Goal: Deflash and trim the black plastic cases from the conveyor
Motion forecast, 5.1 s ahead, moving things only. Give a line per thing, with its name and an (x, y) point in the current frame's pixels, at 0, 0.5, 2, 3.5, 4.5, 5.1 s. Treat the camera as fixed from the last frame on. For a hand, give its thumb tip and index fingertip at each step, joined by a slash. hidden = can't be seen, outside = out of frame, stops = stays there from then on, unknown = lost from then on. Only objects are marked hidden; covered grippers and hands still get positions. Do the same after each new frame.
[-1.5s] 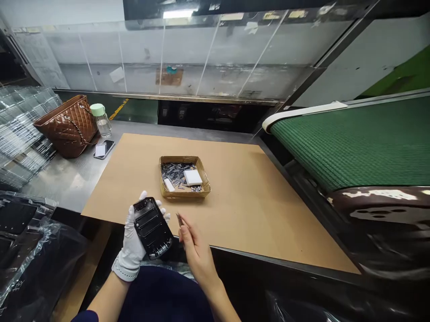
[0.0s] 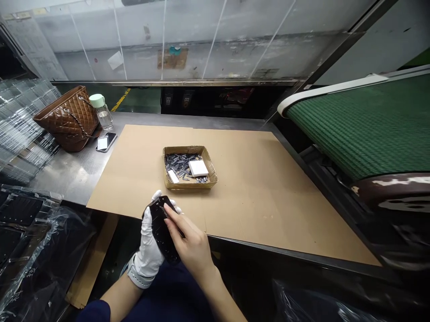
black plastic case: (163, 229) (164, 229) (162, 226) (158, 222) (154, 210) (155, 210)
white trimming knife: hidden hidden (183, 224) (206, 214) (197, 199) (197, 199)
white sponge block: (198, 167) (198, 167) (198, 167) (198, 167) (189, 167) (160, 193)
left hand: (149, 207)/(157, 195) (148, 208)/(157, 197) (146, 211)/(155, 200) (135, 198)/(152, 188) (155, 214)/(156, 208) (156, 207)/(158, 207)
right hand: (169, 219)/(162, 204) (172, 219)/(166, 204) (165, 221)/(159, 199) (185, 198)/(180, 188) (187, 172)/(189, 162) (160, 213)/(148, 200)

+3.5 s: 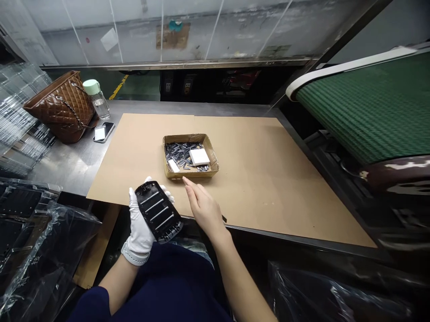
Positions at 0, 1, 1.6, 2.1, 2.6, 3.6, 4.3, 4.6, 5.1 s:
black plastic case: (159, 211) (154, 200) (155, 200) (153, 206) (154, 207) (156, 210) (163, 195) (168, 201) (184, 220)
white trimming knife: (207, 202) (198, 188) stops
white sponge block: (200, 157) (190, 156) (161, 182) (163, 189) (155, 209) (170, 202) (197, 152) stops
left hand: (134, 188)/(152, 178) (155, 203)/(157, 197) (157, 197)/(158, 197) (156, 207)/(151, 209) unknown
right hand: (186, 187)/(180, 178) (188, 161)/(189, 150) (160, 203)/(148, 190) (161, 200)/(150, 185) (160, 216)/(154, 202) (171, 205)/(162, 194) (164, 214)/(159, 212) (171, 218)/(165, 217) (225, 240)/(213, 231)

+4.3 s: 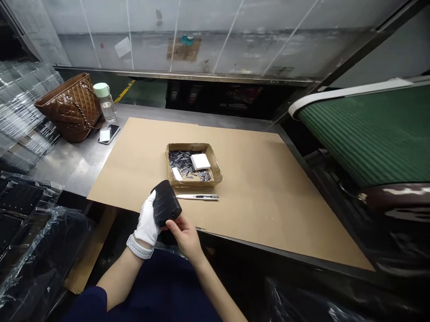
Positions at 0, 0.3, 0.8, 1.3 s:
black plastic case: (165, 203) (170, 209) (185, 230) (168, 249)
left hand: (160, 196)/(162, 195) (171, 207)/(169, 202) (184, 215)/(185, 209) (168, 246)/(166, 242)
right hand: (166, 223)/(161, 220) (173, 228)/(166, 226) (226, 254)/(213, 243) outside

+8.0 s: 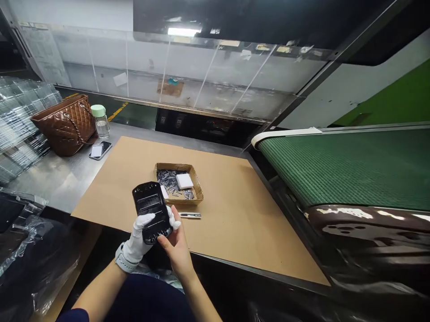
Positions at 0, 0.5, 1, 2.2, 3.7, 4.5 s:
black plastic case: (152, 212) (147, 220) hidden (145, 229) stops
white trimming knife: (187, 216) (187, 216) (187, 216) (158, 227) stops
left hand: (152, 216)/(162, 214) (149, 231)/(152, 224) unknown
right hand: (159, 233)/(172, 206) (164, 228)/(167, 210) (155, 238)/(149, 239) (151, 226)/(149, 204) (150, 228)/(144, 207) (150, 229)/(146, 211)

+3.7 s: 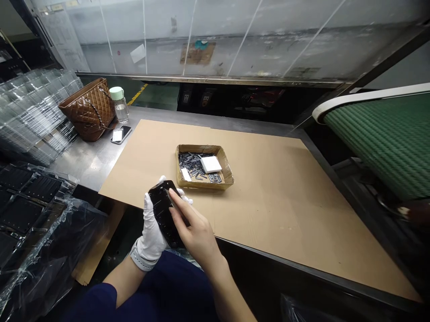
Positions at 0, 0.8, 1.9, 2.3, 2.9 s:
left hand: (146, 193)/(167, 185) (150, 192)/(166, 186) (147, 198)/(159, 186) (148, 199)/(161, 189) (151, 201)/(163, 189)
right hand: (173, 209)/(167, 189) (173, 210)/(168, 193) (181, 205)/(173, 185) (174, 209)/(167, 187) (177, 210)/(168, 188)

